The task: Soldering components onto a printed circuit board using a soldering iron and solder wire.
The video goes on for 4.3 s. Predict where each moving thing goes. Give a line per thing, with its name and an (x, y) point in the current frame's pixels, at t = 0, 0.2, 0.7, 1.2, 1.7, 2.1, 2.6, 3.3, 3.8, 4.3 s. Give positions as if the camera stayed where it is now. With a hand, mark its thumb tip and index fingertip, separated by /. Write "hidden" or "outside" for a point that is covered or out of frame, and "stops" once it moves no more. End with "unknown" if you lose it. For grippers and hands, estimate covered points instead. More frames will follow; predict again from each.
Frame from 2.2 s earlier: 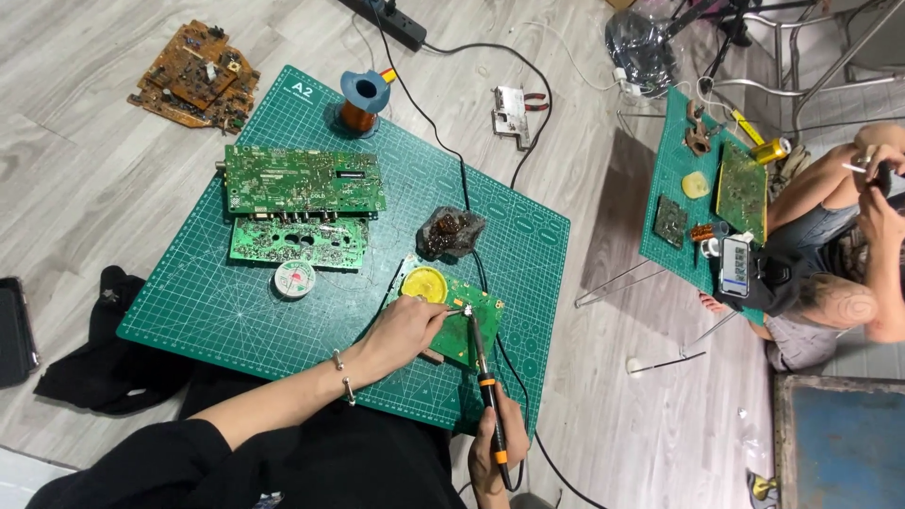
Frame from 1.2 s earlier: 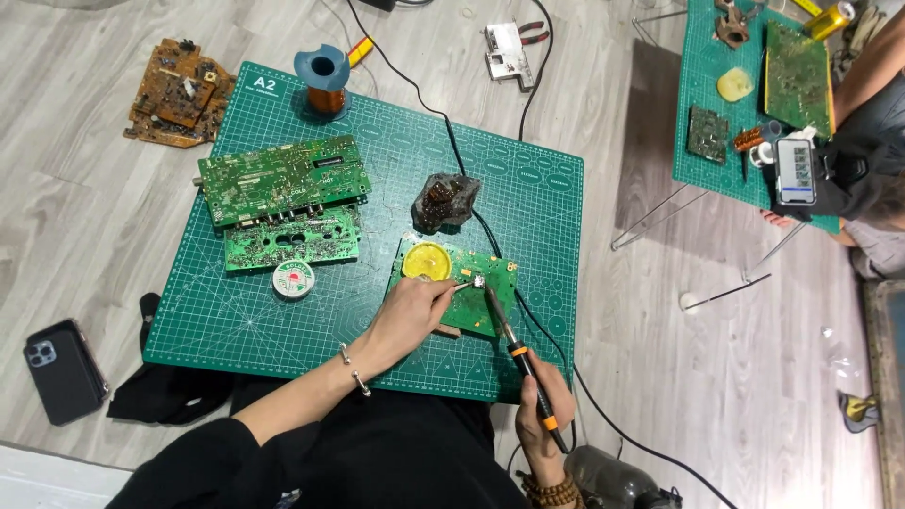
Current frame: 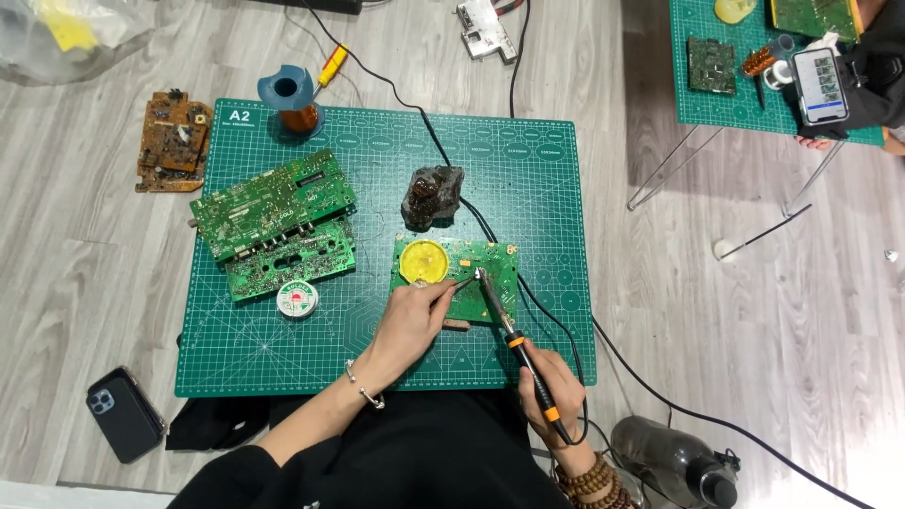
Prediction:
left hand: (449, 294)/(455, 284) (449, 297)/(454, 284) (450, 296)/(453, 284) (449, 298)/(453, 286) (449, 297)/(452, 284) (448, 299)/(452, 285) (441, 304)/(446, 290) (437, 309)/(446, 272) (425, 314)/(433, 286) (412, 315)/(422, 288)

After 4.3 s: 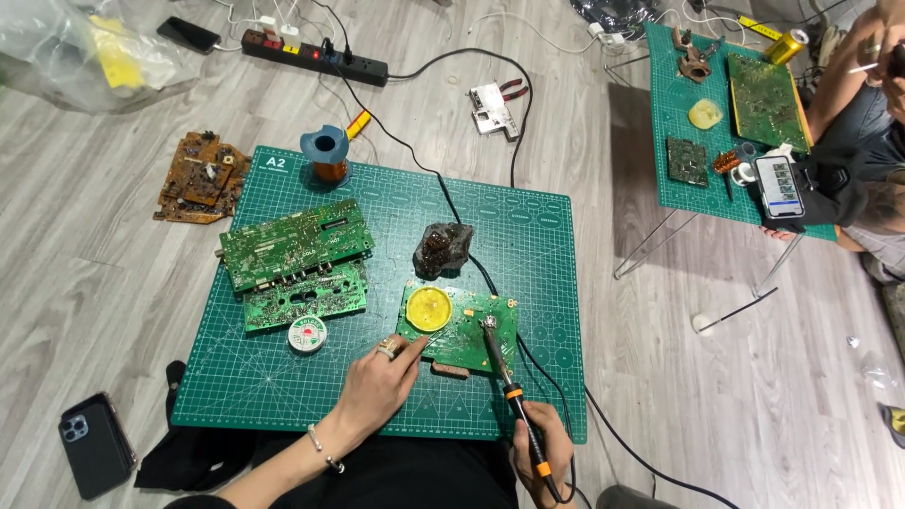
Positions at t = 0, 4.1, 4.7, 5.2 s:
black and orange soldering iron: (515, 396) (508, 412) (506, 422) (511, 422)
right hand: (518, 421)/(525, 409) (510, 436)/(516, 424) (508, 442)/(513, 428) (519, 440)/(519, 430)

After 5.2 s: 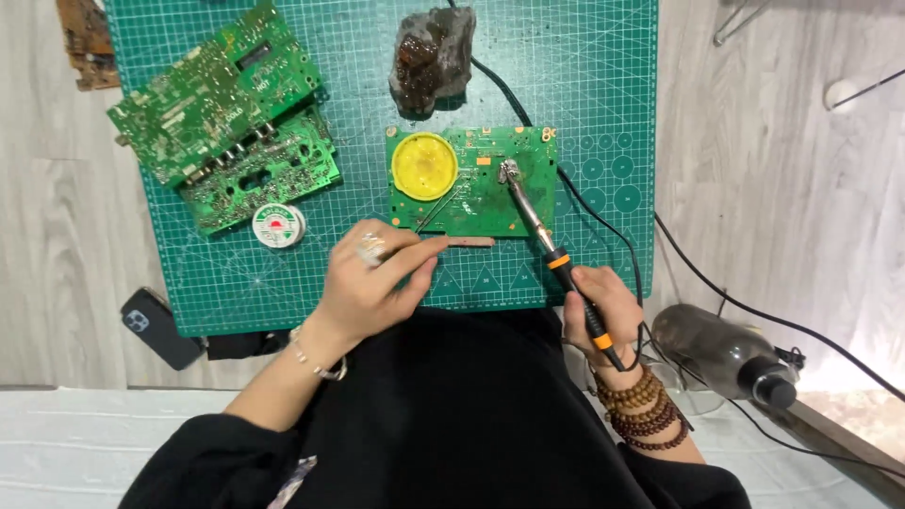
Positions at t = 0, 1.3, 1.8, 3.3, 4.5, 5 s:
black and orange soldering iron: (561, 266) (600, 258) (614, 255) (606, 248) (599, 251) (613, 253)
left hand: (428, 250)/(447, 241) (421, 247)/(427, 230) stops
right hand: (572, 290)/(571, 274) (629, 274)/(618, 254) (655, 269)/(631, 253) (643, 264)/(625, 242) (631, 266)/(618, 249) (649, 266)/(628, 248)

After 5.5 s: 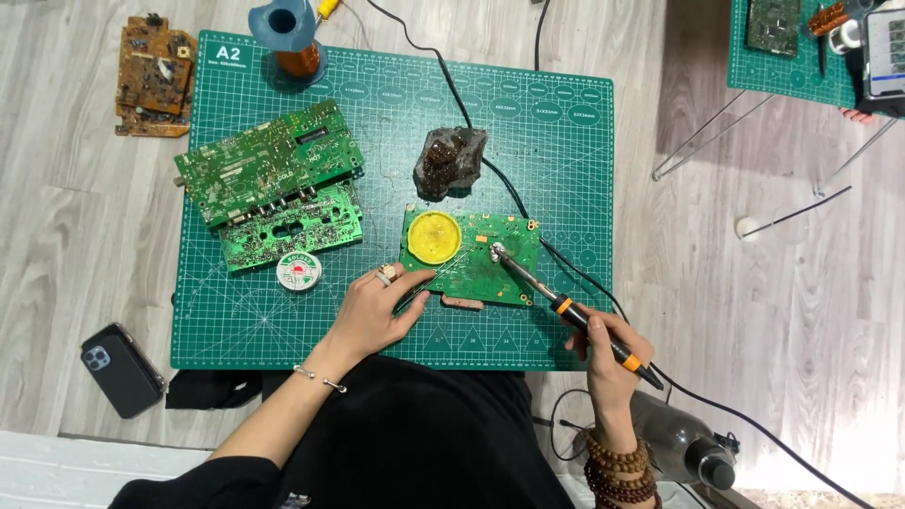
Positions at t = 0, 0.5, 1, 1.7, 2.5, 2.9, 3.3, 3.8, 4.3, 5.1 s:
black and orange soldering iron: (567, 308) (555, 307) (564, 296) (568, 301) (551, 310) (539, 317) (542, 319) (529, 327) stops
right hand: (591, 316)/(577, 308) (564, 321)/(563, 304) (587, 306)/(574, 295) (596, 307)/(578, 297) (564, 323)/(558, 310) (544, 335)/(544, 321) (548, 341)/(545, 322) (530, 349)/(529, 329) (541, 345)/(536, 327) (540, 341)/(535, 326)

